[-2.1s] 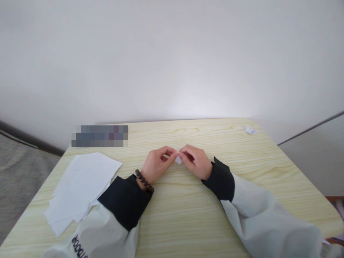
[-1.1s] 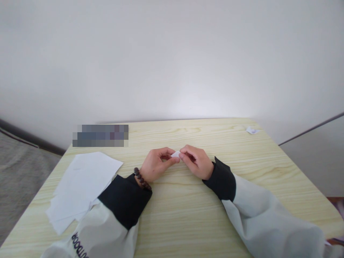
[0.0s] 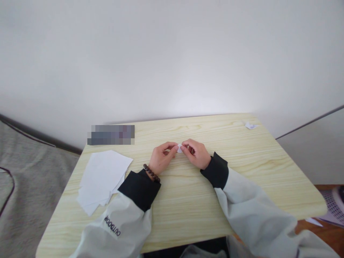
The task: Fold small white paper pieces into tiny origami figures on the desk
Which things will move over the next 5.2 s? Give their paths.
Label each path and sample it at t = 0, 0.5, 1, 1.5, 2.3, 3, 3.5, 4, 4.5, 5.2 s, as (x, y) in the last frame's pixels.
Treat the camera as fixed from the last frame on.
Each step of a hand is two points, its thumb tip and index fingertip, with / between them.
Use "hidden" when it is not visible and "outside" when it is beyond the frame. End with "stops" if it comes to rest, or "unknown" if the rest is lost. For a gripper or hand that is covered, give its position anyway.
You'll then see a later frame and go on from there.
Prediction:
left hand: (179, 148)/(180, 147) (178, 148)/(178, 148) (175, 145)/(175, 145) (176, 147)/(175, 146) (177, 147)/(178, 146) (177, 150)/(177, 144) (178, 149)/(175, 147) (178, 149)/(174, 146) (176, 146)/(175, 146) (182, 155)/(182, 149)
right hand: (182, 148)/(182, 149) (180, 149)/(180, 151) (179, 152)/(182, 156) (179, 152)/(182, 156) (183, 147)/(181, 148) (186, 145)/(184, 144) (187, 145)/(184, 145) (182, 149)/(180, 149) (183, 146)/(183, 146) (183, 147)/(184, 146)

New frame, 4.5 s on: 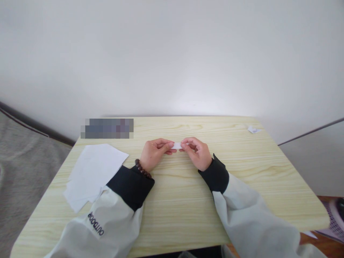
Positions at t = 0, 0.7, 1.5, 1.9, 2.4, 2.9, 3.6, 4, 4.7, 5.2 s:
left hand: (175, 144)/(174, 145) (180, 153)/(181, 148) (175, 150)/(177, 149) (174, 146)/(176, 147) (176, 150)/(177, 149) (175, 147)/(174, 147) (177, 150)/(178, 146) (176, 149)/(178, 145) (176, 149)/(176, 149) (176, 148)/(173, 147)
right hand: (182, 145)/(182, 144) (182, 146)/(183, 145) (181, 150)/(178, 150) (181, 147)/(177, 148) (178, 150)/(178, 150) (181, 147)/(177, 147) (181, 148)/(180, 145) (181, 148)/(178, 147) stops

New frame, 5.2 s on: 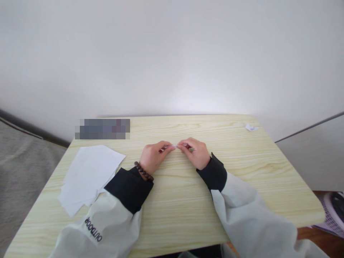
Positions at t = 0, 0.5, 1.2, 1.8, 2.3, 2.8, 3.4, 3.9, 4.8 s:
right hand: (178, 146)/(178, 148) (179, 145)/(178, 145) (180, 146)/(178, 147) (181, 145)/(178, 145) (182, 149)/(178, 150) (178, 151)/(178, 151) (178, 153)/(177, 152) (177, 153)/(176, 152) (179, 150)/(178, 149)

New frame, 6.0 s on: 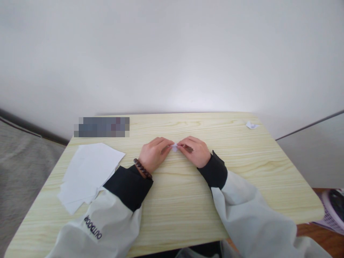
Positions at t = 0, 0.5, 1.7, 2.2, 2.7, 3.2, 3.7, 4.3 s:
small white origami boat: (175, 148) (176, 149) (176, 145) (176, 144) (192, 133) (241, 127) (256, 130) (251, 124)
right hand: (179, 146)/(177, 147) (177, 150)/(177, 149) (182, 145)/(182, 143) (184, 143)/(182, 143) (200, 133)/(197, 133) (251, 131)/(249, 130) (265, 132)/(263, 132) (259, 126)/(256, 126)

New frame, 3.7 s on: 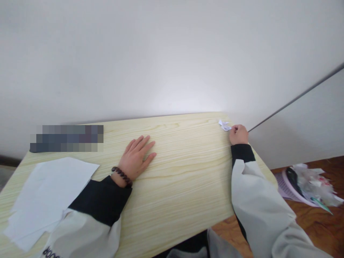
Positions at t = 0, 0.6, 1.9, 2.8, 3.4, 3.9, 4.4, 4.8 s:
right hand: (233, 129)/(231, 129) (228, 124)/(226, 125) (229, 123)/(227, 123) (225, 125)/(227, 121) (198, 134)/(198, 129) (155, 144)/(154, 142) (156, 147)/(155, 144) (157, 147)/(155, 145)

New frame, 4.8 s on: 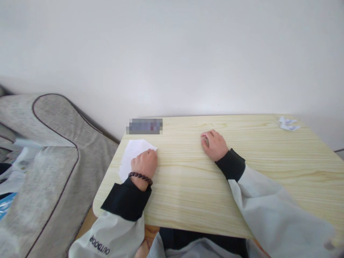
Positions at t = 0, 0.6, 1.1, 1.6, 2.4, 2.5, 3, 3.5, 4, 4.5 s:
white square paper sheet: (139, 153) (146, 151) (190, 142) (193, 125) (197, 137) (197, 135) (195, 138) stops
left hand: (155, 153)/(154, 157) (153, 156)/(152, 157) (181, 143)/(187, 146) (190, 125)/(182, 115) (192, 129)/(190, 128) (192, 130)/(189, 128) (179, 122)/(190, 130) (191, 132)/(190, 131) stops
right hand: (203, 140)/(201, 138) (202, 140)/(200, 138) (210, 133)/(209, 132) (204, 125)/(205, 123) (205, 130)/(202, 131) (206, 129)/(203, 130) (208, 132)/(199, 131) (204, 132)/(201, 131) stops

